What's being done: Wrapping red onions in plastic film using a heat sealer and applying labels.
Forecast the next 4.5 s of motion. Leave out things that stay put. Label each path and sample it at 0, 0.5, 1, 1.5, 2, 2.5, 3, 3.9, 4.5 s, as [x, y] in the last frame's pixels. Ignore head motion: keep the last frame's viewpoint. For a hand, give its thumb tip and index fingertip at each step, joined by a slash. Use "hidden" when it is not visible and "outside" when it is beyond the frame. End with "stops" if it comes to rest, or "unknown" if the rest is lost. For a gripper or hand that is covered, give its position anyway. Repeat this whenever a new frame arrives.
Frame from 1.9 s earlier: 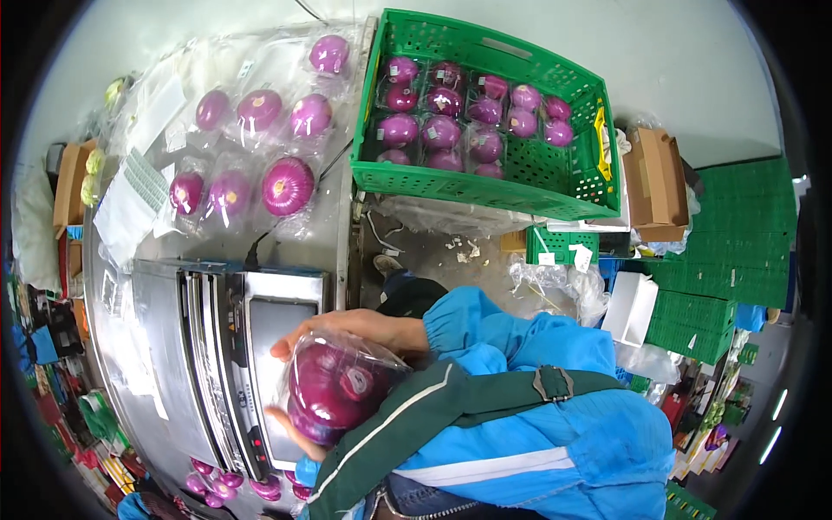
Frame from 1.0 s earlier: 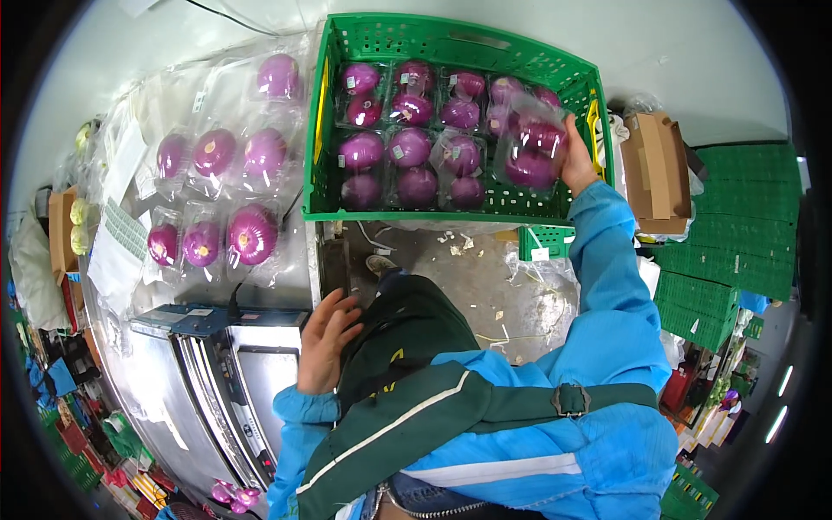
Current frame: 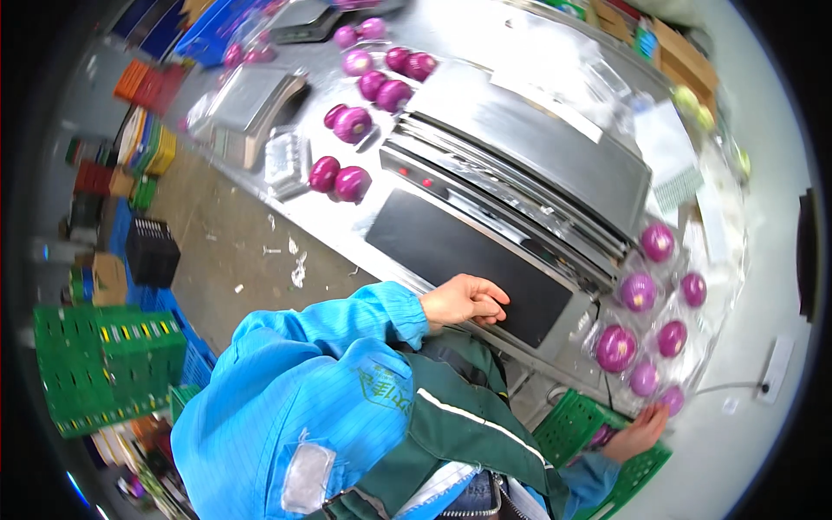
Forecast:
clear tray of two purple onions: [347, 122] [347, 122] [355, 140] [359, 90] [511, 120] [516, 128] [516, 128] [447, 246] [435, 271]
left hand: [496, 309]/[503, 301] [324, 153]/[328, 149] [331, 133]/[345, 122] [324, 86]/[336, 72] [470, 105]/[475, 101] [433, 151]/[432, 131] [407, 38]/[428, 63] [421, 187]/[427, 214] [363, 251]/[366, 266]
right hand: [658, 413]/[661, 404] [352, 165]/[358, 156] [351, 133]/[386, 132] [373, 92]/[409, 81] [548, 130]/[562, 132] [561, 205]/[566, 205] [684, 186]/[679, 163] [513, 227]/[493, 254] [497, 305]/[487, 311]

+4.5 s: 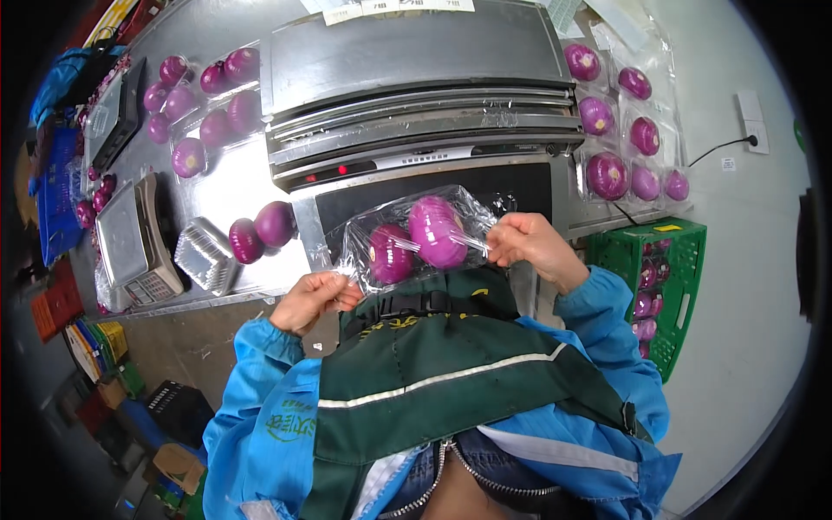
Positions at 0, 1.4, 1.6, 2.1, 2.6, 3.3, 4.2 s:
clear tray of two purple onions: [419, 242] [450, 289] [487, 248] [634, 369] [581, 366] hidden hidden
left hand: [341, 278]/[355, 287] [378, 238]/[414, 242] [423, 216]/[433, 215] [594, 283]/[591, 278] [614, 297]/[611, 288] [600, 281]/[592, 268] [529, 218]/[528, 207]
right hand: [496, 227]/[490, 238] [512, 265]/[474, 243] [548, 283]/[534, 245] [653, 382]/[648, 362] [604, 375]/[593, 366] [636, 297]/[640, 289] [566, 23]/[572, 25]

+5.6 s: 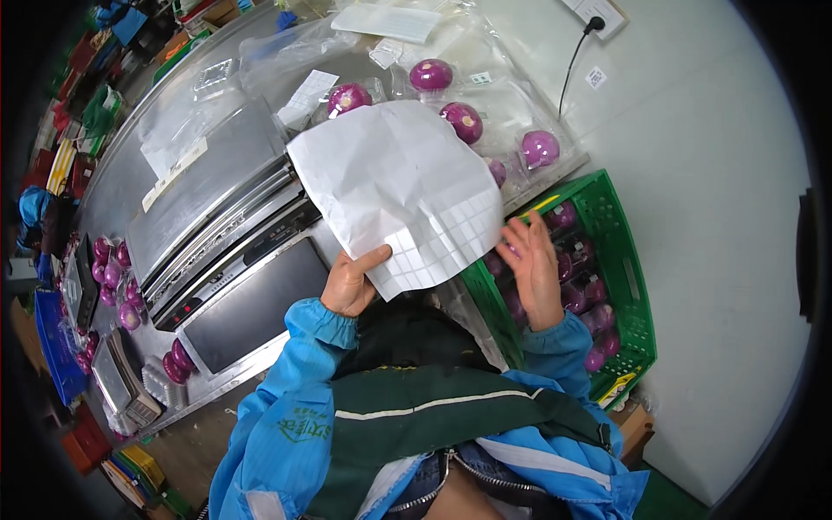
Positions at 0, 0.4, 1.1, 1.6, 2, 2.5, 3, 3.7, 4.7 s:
white sheet of green labels: [397, 195] [395, 199] [474, 215] [466, 229] [464, 226] [441, 277] [422, 309] [442, 336] [455, 347]
small green label: hidden hidden hidden hidden hidden hidden [509, 306] [556, 344] hidden
left hand: [388, 251]/[386, 224] [388, 272]/[391, 237] [416, 269]/[416, 253] [403, 275]/[395, 239] [387, 274]/[387, 249] [343, 270]/[342, 262] [341, 273]/[339, 269] [423, 284]/[418, 284] [450, 293]/[443, 293]
right hand: [528, 228]/[531, 210] [513, 238]/[492, 221] [475, 293]/[475, 269] [531, 237]/[528, 220] [538, 253]/[537, 227] [526, 271]/[529, 268] [501, 312]/[502, 302] [556, 345]/[557, 343] [586, 370]/[585, 361]

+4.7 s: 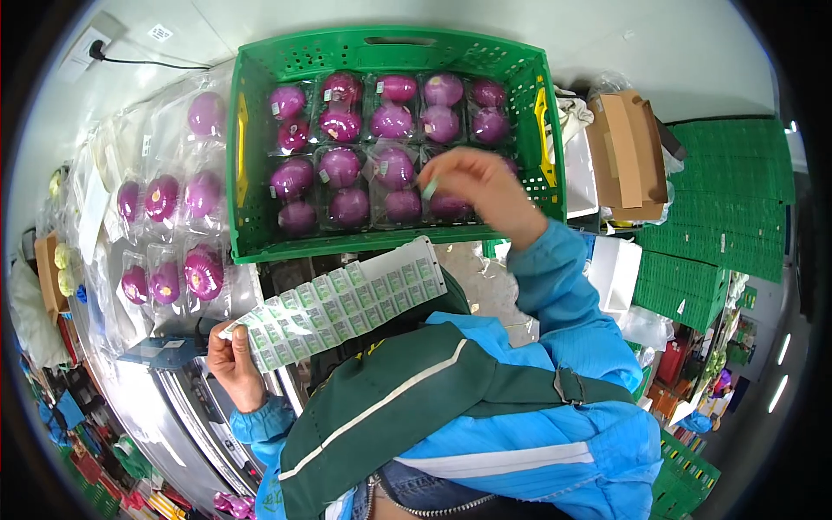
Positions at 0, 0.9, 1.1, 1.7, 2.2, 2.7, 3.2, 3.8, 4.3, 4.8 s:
white sheet of green labels: [341, 305] [339, 309] [342, 308] [345, 301] [345, 302] [342, 308] [343, 316] [339, 310] [291, 324] [234, 350]
small green label: [429, 190] [432, 83] [441, 84] [475, 92] [475, 92] [475, 92] [475, 92] hidden hidden hidden
small green label: hidden hidden hidden [372, 218] [431, 86] [402, 86] hidden hidden hidden hidden
small green label: hidden hidden hidden hidden hidden hidden [351, 278] [474, 163] hidden hidden
left hand: [238, 328]/[242, 329] [248, 341]/[248, 339] [247, 340]/[247, 338] [247, 333]/[247, 332] [249, 343]/[251, 341] [250, 346]/[250, 344] [248, 332]/[247, 330] [246, 331]/[246, 327] [232, 359]/[233, 353] [200, 385]/[199, 381]
right hand: [442, 182]/[431, 177] [445, 90]/[443, 84] [371, 227]/[358, 226] [381, 205]/[376, 200] [431, 86]/[433, 81] [404, 90]/[400, 87] [361, 277]/[355, 270] [482, 165]/[487, 161] [448, 136]/[449, 132] [223, 293]/[210, 289]

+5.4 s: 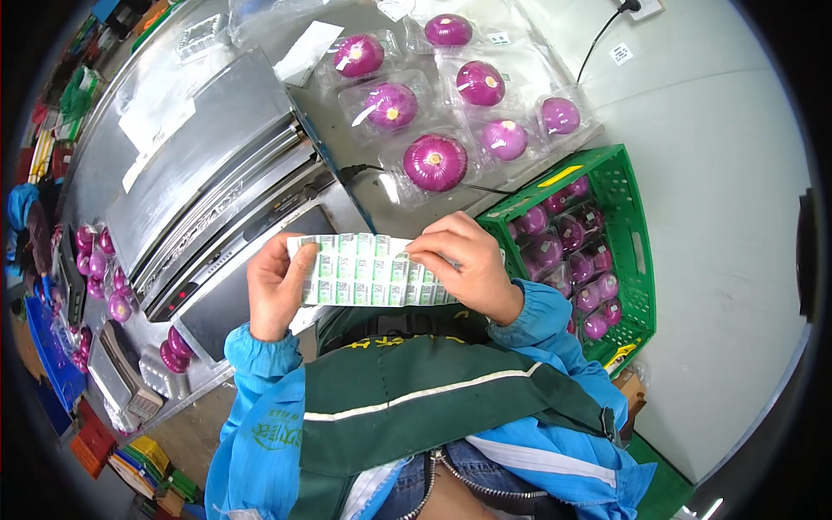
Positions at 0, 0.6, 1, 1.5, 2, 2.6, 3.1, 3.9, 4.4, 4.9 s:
white sheet of green labels: [383, 270] [384, 250] [397, 235] [379, 231] [393, 223] [407, 224] [329, 271] [356, 265] [365, 261] [360, 260]
small green label: [403, 248] [471, 136] [464, 124] [451, 80] [543, 139] [590, 117] [533, 126] [470, 133] [462, 127] [480, 123]
left hand: [311, 249]/[313, 246] [273, 244]/[277, 240] [276, 237]/[280, 233] [261, 246]/[264, 243] [270, 220]/[274, 221] [291, 224]/[295, 223] [208, 298]/[211, 292] [242, 287]/[243, 285] stops
right hand: [424, 254]/[423, 246] [473, 152]/[478, 133] [467, 136]/[467, 122] [460, 78]/[457, 80] [548, 134]/[545, 137] [597, 118]/[591, 117] [544, 124]/[539, 124] [463, 160]/[471, 132] [464, 156]/[467, 126] [477, 156]/[483, 126]

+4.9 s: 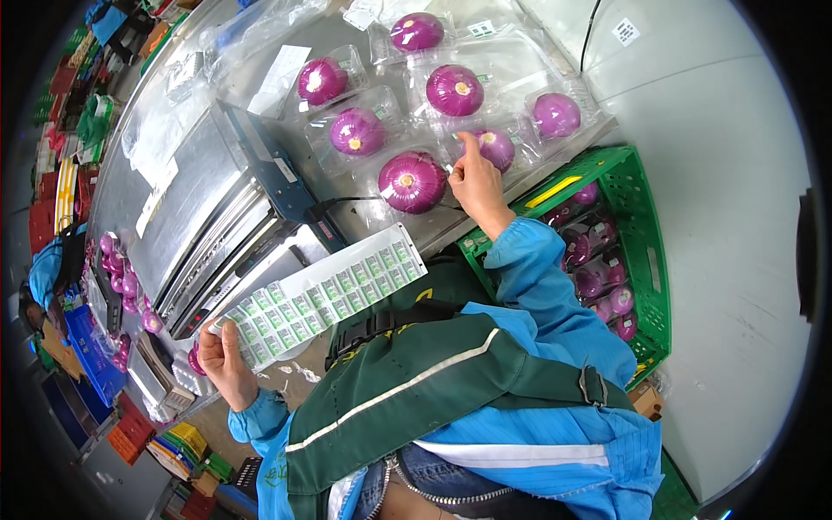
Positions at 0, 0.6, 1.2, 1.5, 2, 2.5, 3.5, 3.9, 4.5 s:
white sheet of green labels: [325, 298] [326, 295] [326, 293] [327, 293] [335, 284] [346, 285] [338, 291] [336, 291] [353, 293]
small green label: [458, 135] [465, 137] [471, 140] [477, 140] [515, 130] [410, 139] [336, 250] [335, 251] [352, 260]
small green label: hidden hidden hidden hidden hidden hidden hidden [361, 235] [376, 248]
left hand: [227, 327]/[228, 322] [227, 324]/[227, 318] [227, 320]/[227, 315] [227, 320]/[227, 314] [232, 306]/[234, 304] [247, 308]/[243, 298] [250, 310]/[252, 299] [250, 310]/[250, 299] [257, 309]/[257, 300]
right hand: [456, 171]/[461, 138] [463, 173]/[470, 139] [466, 178]/[477, 142] [471, 180]/[481, 143] [504, 167]/[516, 131] [412, 189]/[409, 139] [398, 239]/[375, 208] [395, 268]/[372, 236] [382, 243]/[382, 241]

